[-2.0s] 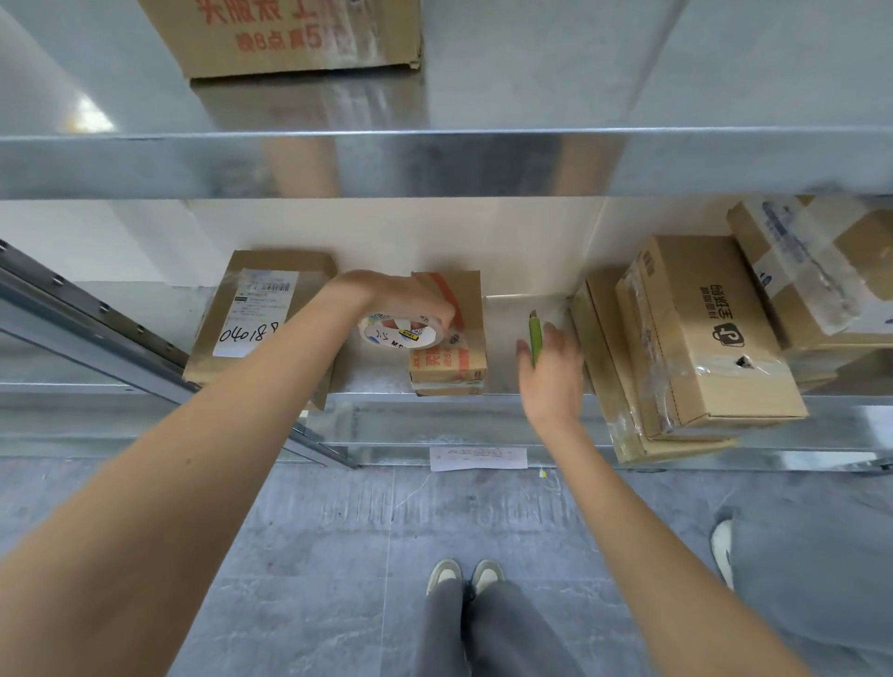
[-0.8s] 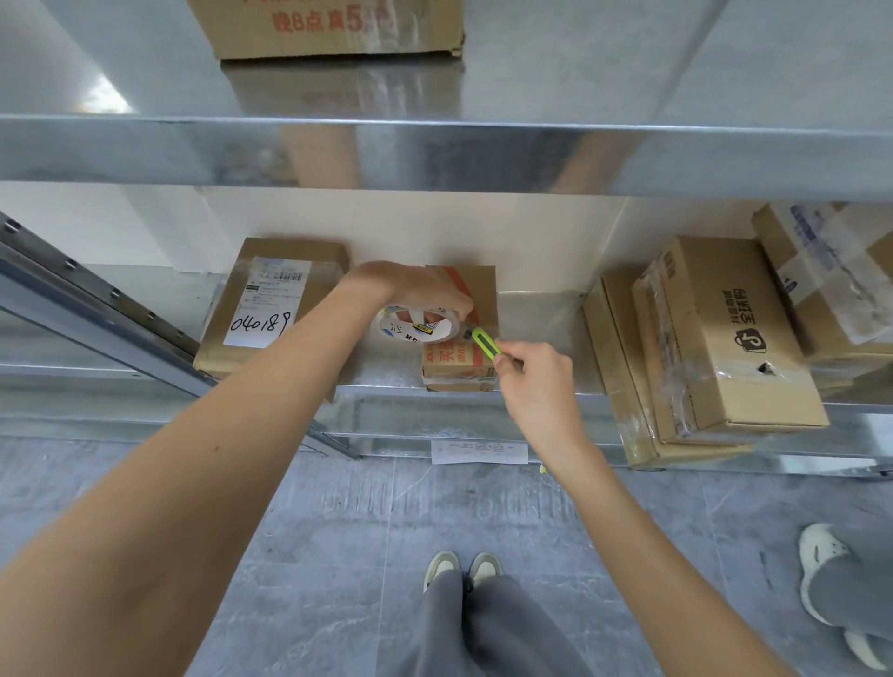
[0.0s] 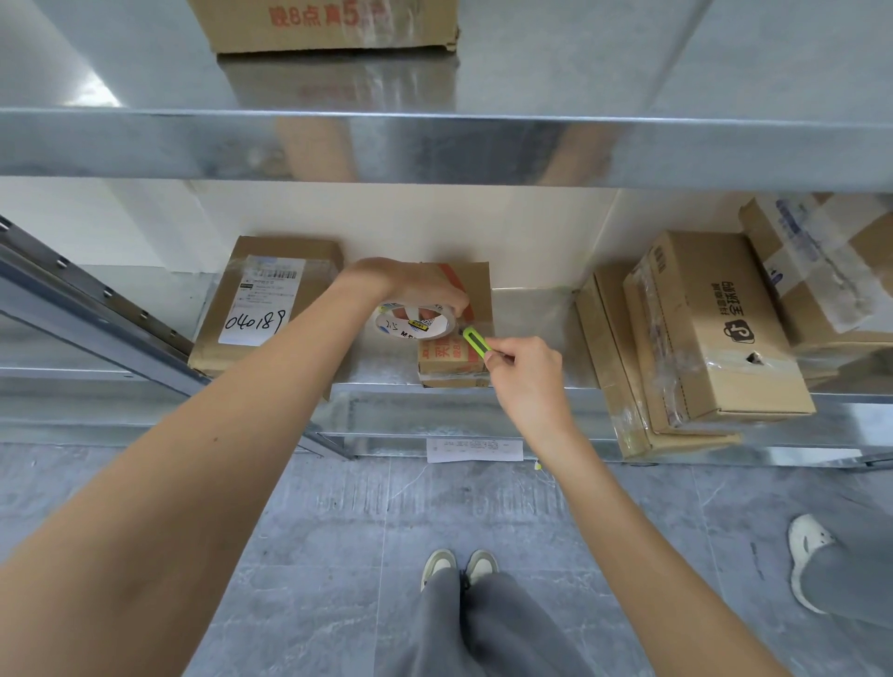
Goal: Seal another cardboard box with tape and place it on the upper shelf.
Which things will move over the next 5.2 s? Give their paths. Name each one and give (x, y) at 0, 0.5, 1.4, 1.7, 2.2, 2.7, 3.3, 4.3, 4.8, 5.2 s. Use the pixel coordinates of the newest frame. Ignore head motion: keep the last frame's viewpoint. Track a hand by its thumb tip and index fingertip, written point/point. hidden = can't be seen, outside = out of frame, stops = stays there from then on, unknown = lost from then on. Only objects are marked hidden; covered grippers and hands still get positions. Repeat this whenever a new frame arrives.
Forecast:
cardboard box with red stripe: (455, 324) (456, 324) (454, 320) (453, 318) (439, 306) (423, 310) (423, 310) (442, 317) (474, 311) (474, 311)
roll of clear tape: (414, 320) (411, 321) (408, 324) (392, 328) (399, 349) (421, 361) (412, 340) (361, 354) (364, 344) (364, 344)
green utility knife: (480, 345) (512, 361) (532, 367) stops
left hand: (467, 309)/(459, 308) (467, 313)/(461, 312) (458, 310)/(448, 313) (435, 300)/(438, 319) (420, 310)/(432, 308) (427, 330)/(447, 320) (447, 341)/(451, 348) (388, 369)/(384, 380) (410, 320)/(417, 286) (455, 298)/(454, 260)
right hand: (496, 350)/(481, 341) (526, 361)/(513, 349) (427, 380)/(474, 316) (412, 380)/(474, 320) (436, 349)/(461, 306) (447, 316)/(442, 317) (442, 311)/(445, 324) (434, 360)/(502, 305) (461, 362)/(535, 310) (454, 351)/(513, 294)

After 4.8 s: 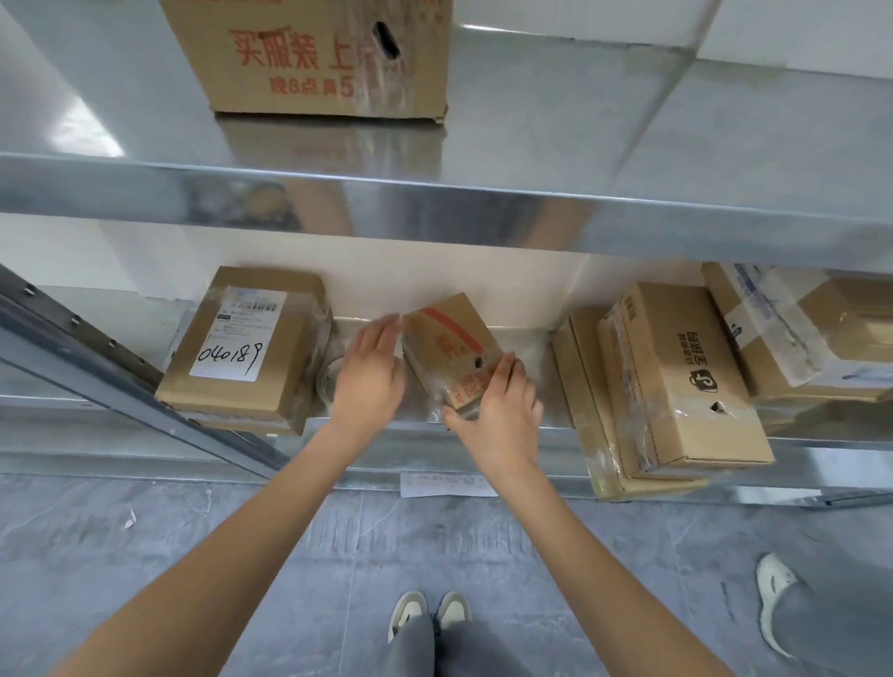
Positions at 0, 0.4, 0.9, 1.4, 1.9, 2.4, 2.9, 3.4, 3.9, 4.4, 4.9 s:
cardboard box with red stripe: (453, 350) (453, 349) (463, 353) (444, 372) (440, 367) (442, 373) (437, 376) (444, 376) (444, 377) (436, 375) (448, 374)
left hand: (389, 357)/(398, 324) (434, 336)/(435, 298) (435, 333)/(435, 298) (416, 348)/(412, 311) (418, 347)/(407, 316) (399, 341)/(382, 324) (410, 343)/(416, 352) (411, 341)/(418, 354) (409, 353)/(415, 351) (409, 356)/(415, 355) (387, 363)/(399, 369)
right hand: (439, 400)/(512, 351) (432, 389)/(492, 335) (442, 419)/(460, 357) (480, 345)/(479, 345) (429, 398)/(458, 355) (470, 397)/(498, 351) (442, 351)/(460, 314) (463, 403)/(484, 352) (473, 334)/(478, 353) (446, 374)/(469, 333) (456, 411)/(495, 370)

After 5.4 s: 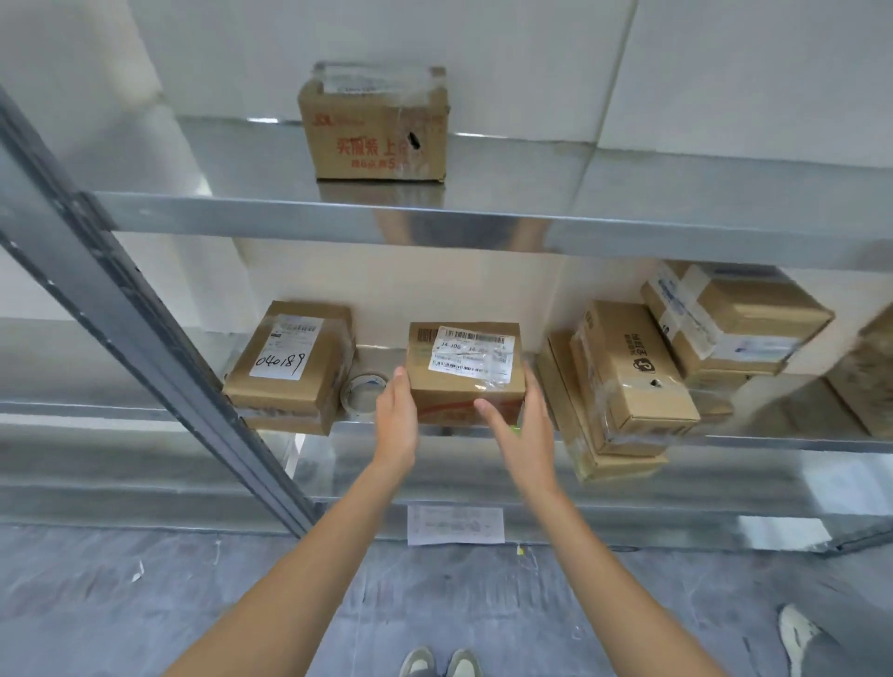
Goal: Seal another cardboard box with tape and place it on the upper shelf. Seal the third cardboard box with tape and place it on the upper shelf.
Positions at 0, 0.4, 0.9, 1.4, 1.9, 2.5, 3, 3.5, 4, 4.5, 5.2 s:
cardboard box with red stripe: (466, 371) (500, 370) (602, 106) (528, 121) (521, 149) stops
cardboard box labeled 040189: (290, 363) (290, 363) (290, 363) (290, 363) (290, 363) (293, 362) (295, 367) (405, 348) (454, 379) (457, 384) (444, 386)
left hand: (397, 369)/(427, 372) (389, 348)/(420, 362) outside/(491, 76) (455, 141)/(441, 99) (306, 324)/(311, 300) (260, 367)/(247, 347) (251, 367)/(245, 375) (362, 361)/(355, 355) (418, 387)/(411, 380) (413, 416)/(411, 409) (433, 350)/(439, 345)
right hand: (477, 399)/(517, 362) (527, 397)/(586, 334) (655, 86)/(700, 69) (558, 120)/(589, 110) (544, 281)/(574, 257) (355, 382)/(362, 379) (327, 377)/(334, 374) (435, 375)/(438, 360) (478, 402)/(487, 395) (427, 427)/(481, 391) (494, 364)/(528, 346)

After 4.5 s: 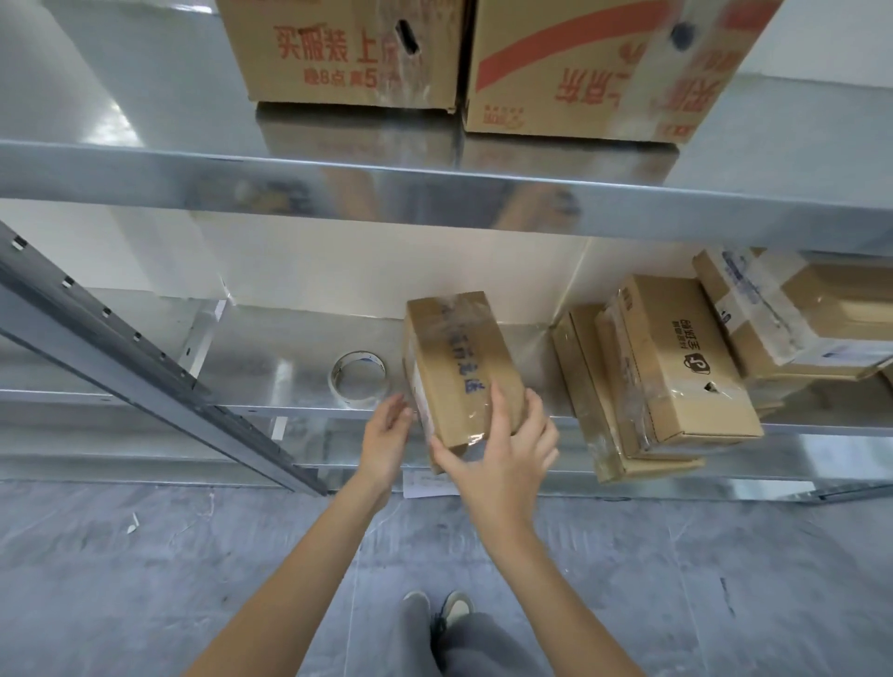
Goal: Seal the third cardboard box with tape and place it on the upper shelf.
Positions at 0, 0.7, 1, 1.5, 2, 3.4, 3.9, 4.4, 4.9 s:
roll of clear tape: (359, 378) (359, 378) (345, 375) (322, 370) (269, 365) (265, 371) (409, 411) (430, 439) (455, 444)
cardboard box labeled 040189: (463, 368) (451, 372) (454, 374) (446, 367) (435, 343) (412, 358) stops
left hand: (412, 408)/(409, 397) (436, 333)/(444, 324) (373, 325)/(385, 314) (321, 392)/(330, 389) (325, 344)/(339, 337) (263, 380)/(265, 378) (414, 418)/(425, 417) (436, 436)/(444, 441) (467, 450)/(453, 472)
right hand: (431, 433)/(496, 387) (513, 354)/(551, 327) (493, 345)/(505, 331) (495, 348)/(508, 339) (476, 343)/(498, 344) (489, 350)/(497, 352) (427, 391)/(424, 365) (445, 403)/(438, 391) (470, 386)/(467, 395)

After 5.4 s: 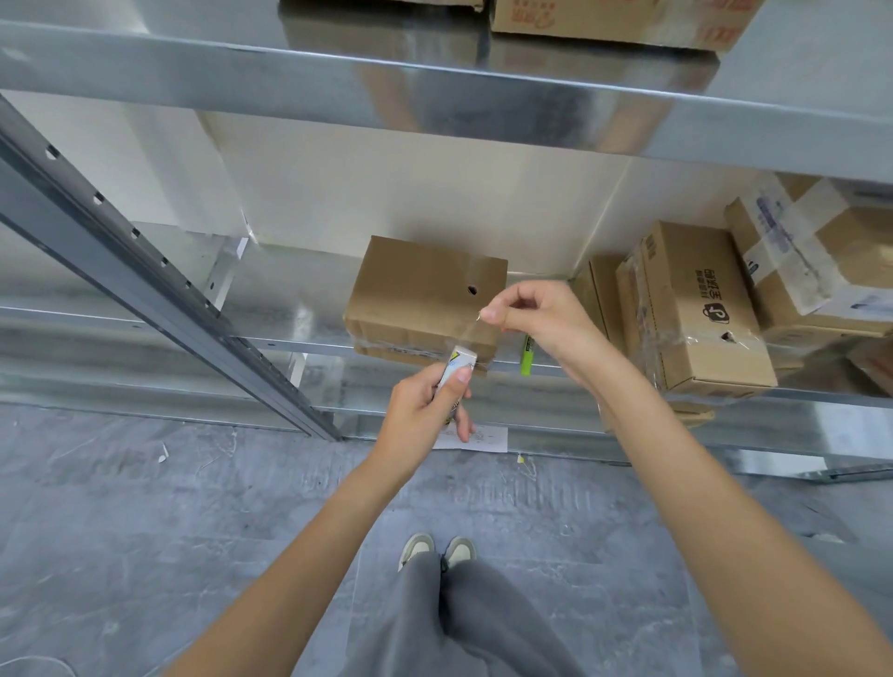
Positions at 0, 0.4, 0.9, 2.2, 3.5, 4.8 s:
roll of clear tape: (455, 380) (462, 384) (469, 361) (469, 351) (460, 347) (448, 370)
left hand: (465, 366)/(463, 401) (464, 384)/(473, 415) (470, 362)/(484, 411) (470, 310)/(483, 351) (452, 317)/(454, 329) (459, 367)/(438, 304)
right hand: (480, 317)/(488, 317) (488, 290)/(501, 288) (503, 230)/(511, 227) (480, 243)/(487, 244) (498, 269)/(490, 250) (498, 295)/(497, 259)

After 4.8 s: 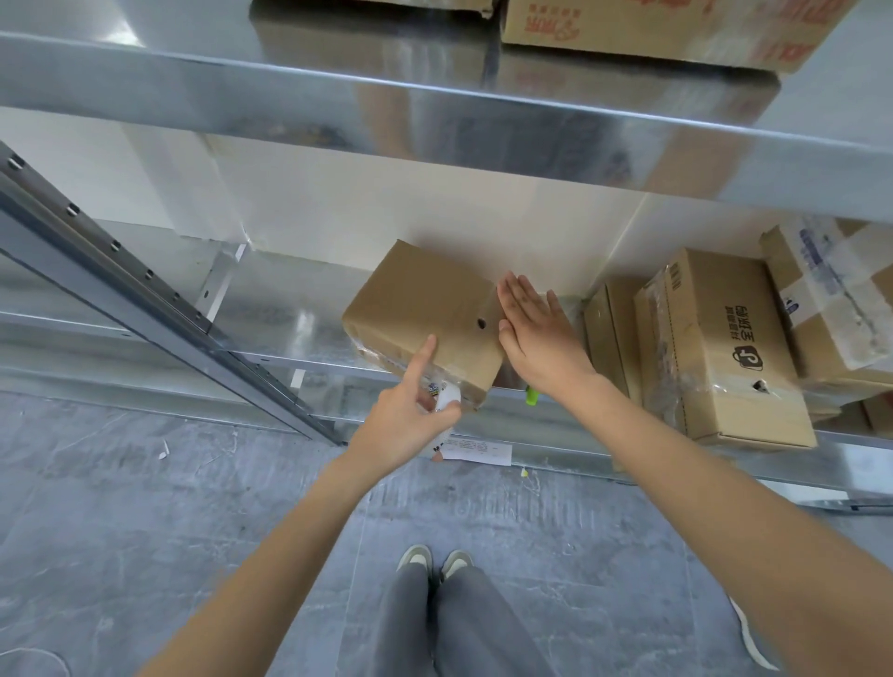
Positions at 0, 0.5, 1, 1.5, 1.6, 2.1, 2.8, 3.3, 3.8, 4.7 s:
roll of clear tape: (444, 412) (409, 412) (406, 414) (408, 415) (409, 416) (423, 395) (489, 279) (461, 320) (449, 359) (443, 377)
cardboard box labeled 040189: (430, 320) (437, 318) (443, 317) (445, 320) (444, 319) (430, 324) (434, 295) (442, 292) (452, 296) (447, 299)
left hand: (458, 402)/(439, 331) (440, 391)/(442, 331) (442, 386)/(443, 332) (442, 385)/(441, 331) (444, 384)/(440, 329) (438, 423)/(417, 358) (494, 295)/(487, 318) (471, 313)/(463, 327) (484, 346)/(450, 357) (463, 369)/(447, 305)
right hand: (505, 320)/(505, 280) (468, 368)/(499, 301) (452, 381)/(471, 325) (471, 390)/(448, 351) (441, 410)/(456, 336) (456, 379)/(499, 307) (459, 369)/(495, 280) (463, 357)/(510, 258) (474, 348)/(517, 255) (479, 337)/(490, 277)

